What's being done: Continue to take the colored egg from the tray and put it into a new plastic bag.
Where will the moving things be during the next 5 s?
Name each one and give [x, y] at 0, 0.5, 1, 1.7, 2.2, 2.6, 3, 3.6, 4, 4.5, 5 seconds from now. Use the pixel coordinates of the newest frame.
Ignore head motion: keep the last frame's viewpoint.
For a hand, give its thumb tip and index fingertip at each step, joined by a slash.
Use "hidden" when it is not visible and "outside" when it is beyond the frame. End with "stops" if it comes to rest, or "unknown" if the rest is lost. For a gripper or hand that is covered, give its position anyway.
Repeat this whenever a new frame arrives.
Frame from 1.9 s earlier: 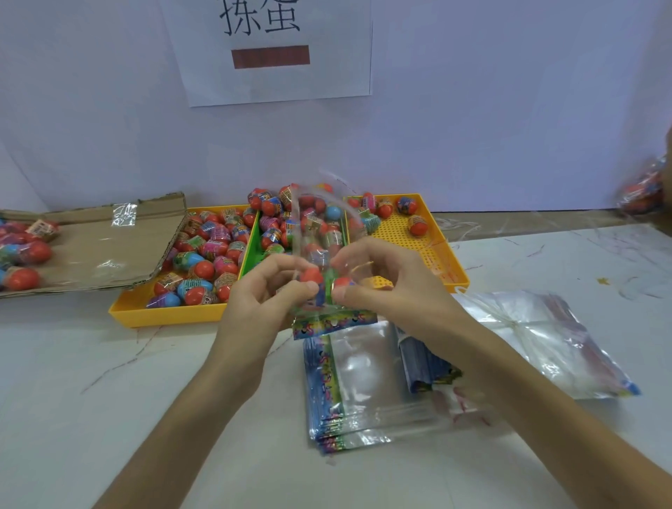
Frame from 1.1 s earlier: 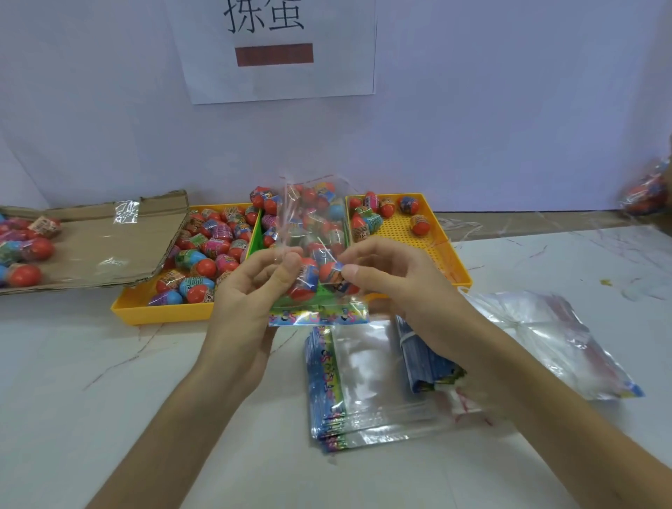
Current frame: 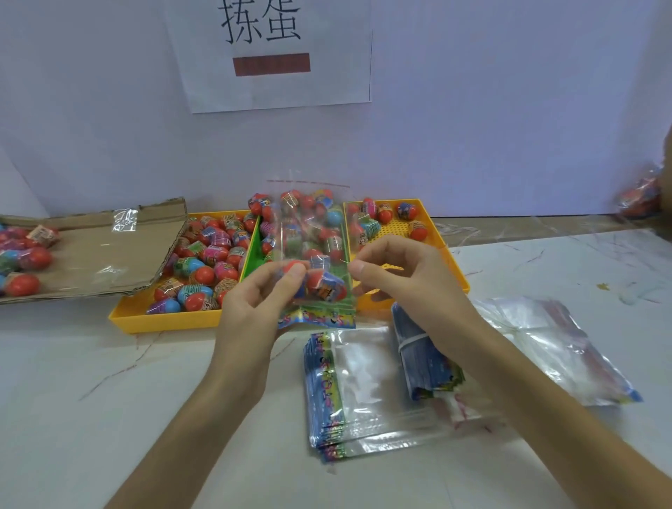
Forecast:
clear plastic bag with colorful header: [312, 262] [299, 260] [306, 266] [331, 276] [333, 279] [341, 283] [340, 295] [340, 301] [332, 312] [320, 300] [318, 302]
red egg with green wrapper: [358, 233] [358, 233] [361, 255] [397, 188] [359, 219] [349, 218] [363, 212] [322, 275] [318, 289] [308, 282] [301, 292]
left hand: [300, 268]/[314, 266] [283, 264]/[291, 256] [293, 268]/[302, 259] [317, 289]/[320, 272] [325, 291]/[327, 259] [326, 291]/[332, 263] [330, 288]/[341, 269] [340, 290]/[344, 276] [331, 287]/[340, 276] [300, 267]/[322, 275] [330, 285]/[327, 276]
right hand: [348, 264]/[356, 268] [359, 238]/[363, 221] [361, 264]/[359, 253] [402, 202]/[412, 178] [356, 236]/[369, 224] [356, 226]/[366, 213] [369, 229]/[376, 206] [342, 250]/[326, 249] [335, 281]/[320, 268] [368, 283]/[355, 269] [368, 280]/[363, 271]

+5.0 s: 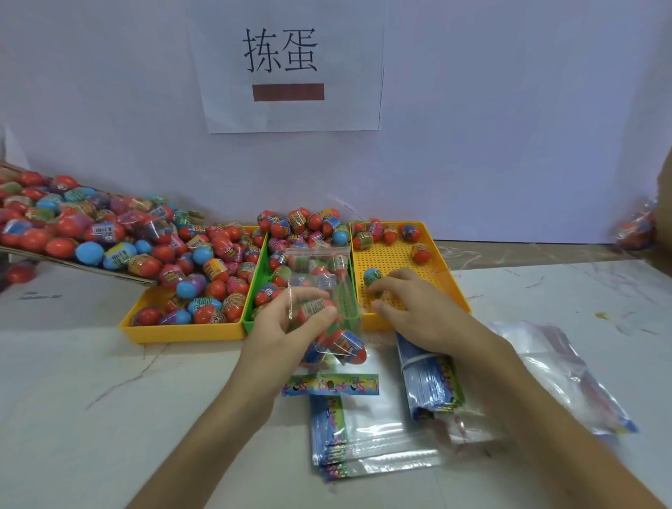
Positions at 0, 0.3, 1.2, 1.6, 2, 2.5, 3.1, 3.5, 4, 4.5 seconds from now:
clear plastic bag with colorful header: [326, 320] [326, 321] [335, 321] [331, 321] [334, 331] [323, 309] [325, 313] [339, 340] [353, 339] [337, 331]
red egg with green wrapper: [316, 312] [315, 312] [316, 314] [307, 315] [313, 312] [302, 301] [299, 316] [310, 330] [330, 328] [314, 317]
blue egg with green wrapper: [373, 277] [387, 276] [344, 294] [347, 305] [350, 306] [327, 282] [312, 289] [335, 323] [373, 320] [355, 317]
left hand: [338, 304]/[336, 296] [332, 308]/[334, 296] [343, 317]/[338, 294] [338, 319]/[334, 292] [335, 309]/[336, 292] [312, 290]/[315, 274] [334, 313]/[328, 284] [344, 339]/[356, 306] [371, 337]/[356, 283] [344, 321]/[342, 285]
right hand: [372, 299]/[368, 291] [376, 284]/[395, 285] [353, 286]/[350, 282] [356, 295]/[338, 290] [342, 311]/[332, 292] [336, 290]/[343, 298] [343, 283]/[346, 275] [318, 298]/[324, 292] [345, 284]/[352, 269] [342, 290]/[345, 283]

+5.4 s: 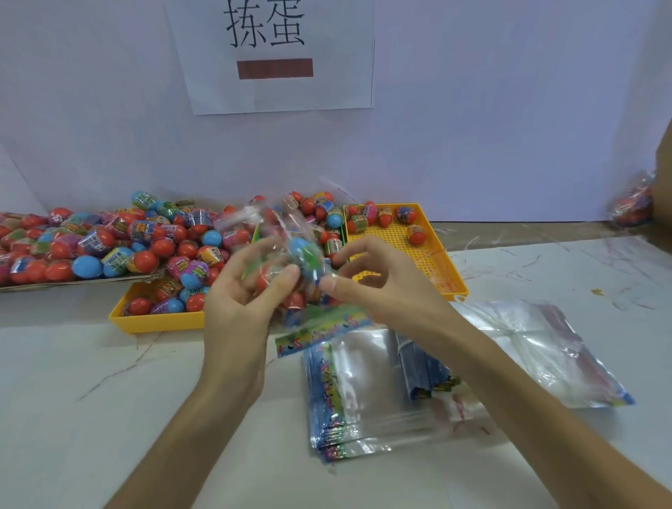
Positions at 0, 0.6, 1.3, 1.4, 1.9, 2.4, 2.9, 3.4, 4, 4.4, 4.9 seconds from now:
clear plastic bag with colorful header: [296, 275] [288, 280] [311, 274] [312, 272] [298, 278] [309, 313] [336, 341] [341, 350] [340, 365] [340, 372] [334, 372]
red egg with green wrapper: [273, 278] [271, 299] [296, 274] [292, 270] [275, 277] [284, 302] [326, 325] [338, 333] [336, 345] stops
blue egg with green wrapper: [306, 257] [300, 267] [329, 262] [326, 257] [307, 266] [320, 298] hidden hidden [361, 343] [362, 349] [361, 355]
thin clear adhesive backing strip: hidden hidden hidden hidden hidden [306, 238] [313, 262] hidden hidden hidden hidden
left hand: [293, 271]/[280, 236] [279, 262]/[289, 248] [286, 249]/[289, 228] [274, 250]/[292, 244] [253, 257]/[271, 253] [270, 254]/[289, 256] [308, 275]/[322, 277] [322, 285]/[338, 283] [324, 287]/[339, 302] [330, 285]/[344, 308] [335, 284]/[349, 297]
right hand: [319, 280]/[331, 264] [307, 288]/[327, 270] [327, 284]/[332, 261] [324, 279]/[332, 259] [326, 277]/[339, 285] [337, 255]/[345, 275] [342, 272]/[336, 271] [329, 270]/[322, 267] [328, 275]/[324, 274] [330, 273]/[332, 279] [335, 265]/[336, 277]

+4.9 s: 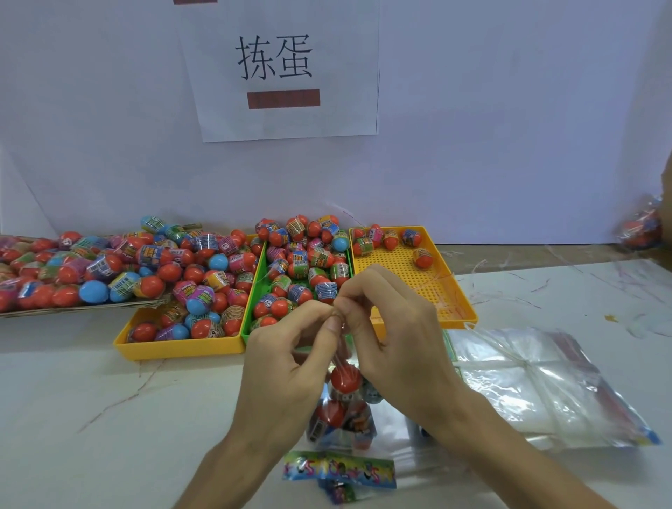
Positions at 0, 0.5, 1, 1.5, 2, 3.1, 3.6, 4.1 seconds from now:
clear plastic bag with colorful header: [342, 407] [344, 407] [342, 408] [302, 364] [299, 359] [305, 363] [316, 365] [329, 357]
red egg with green wrapper: [345, 381] [347, 380] [347, 379] [288, 350] [283, 347] [291, 352] [303, 350] [315, 346]
blue egg with green wrapper: [371, 389] [371, 389] [370, 389] [324, 347] [315, 343] [323, 352] [335, 346] [347, 341]
thin clear adhesive backing strip: hidden hidden hidden [455, 265] [446, 294] [481, 235] [466, 266] hidden
left hand: [343, 315]/[358, 328] [341, 316]/[357, 325] [339, 314]/[357, 324] [262, 286]/[288, 298] [252, 284]/[284, 293] [264, 289]/[293, 300] [269, 292]/[294, 296] [279, 293]/[302, 294]
right hand: [343, 293]/[344, 306] [346, 291]/[347, 304] [348, 291]/[350, 304] [483, 222]/[473, 231] [433, 268]/[427, 275] [507, 264]/[491, 205] [476, 227]/[458, 255] [433, 253]/[421, 240]

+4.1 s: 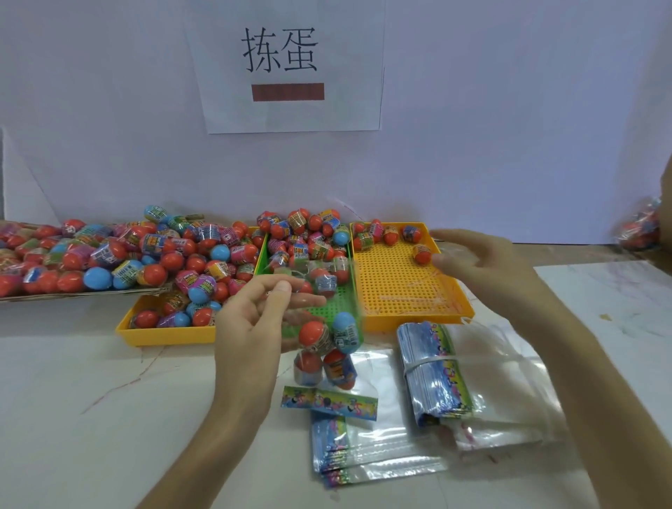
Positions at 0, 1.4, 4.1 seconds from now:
clear plastic bag with colorful header: [328, 346] [347, 320] [350, 349]
red egg with green wrapper: [314, 336] [331, 309] [325, 314]
blue egg with green wrapper: [345, 332] [361, 302] [361, 310]
left hand: [280, 283]/[303, 285] [316, 297]/[318, 286] [300, 324]/[303, 335]
right hand: [432, 248]/[421, 235] [371, 272]/[372, 275] [376, 304]/[389, 321]

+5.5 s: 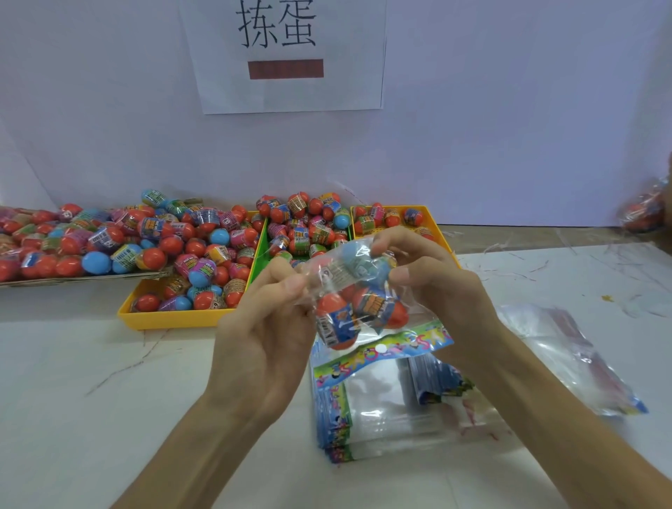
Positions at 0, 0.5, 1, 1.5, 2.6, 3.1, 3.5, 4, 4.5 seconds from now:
clear plastic bag with colorful header: [365, 306] [357, 308] [352, 294] [349, 289] [341, 279] [346, 283] [346, 286] [341, 284] [344, 291]
red egg with green wrapper: [328, 273] [325, 278] [324, 267] [327, 263] [312, 264] [316, 259] [319, 256] [321, 257] [340, 267]
blue egg with green wrapper: [362, 262] [358, 268] [358, 259] [361, 256] [357, 256] [354, 251] [354, 257] [352, 251] [331, 252]
left hand: [301, 280]/[295, 305] [310, 263]/[311, 298] [331, 293]/[310, 290] [329, 300]/[310, 283] [322, 297]/[318, 248] [323, 286]/[330, 267] [332, 272]/[326, 243] [338, 287]/[326, 247] [333, 295]/[329, 261]
right hand: [389, 291]/[371, 264] [345, 293]/[375, 269] [363, 271]/[374, 258] [353, 310]/[372, 258] [348, 272]/[342, 262] [357, 268]/[352, 267] [361, 261]/[343, 236] [371, 256]/[370, 209] [335, 279]/[315, 246]

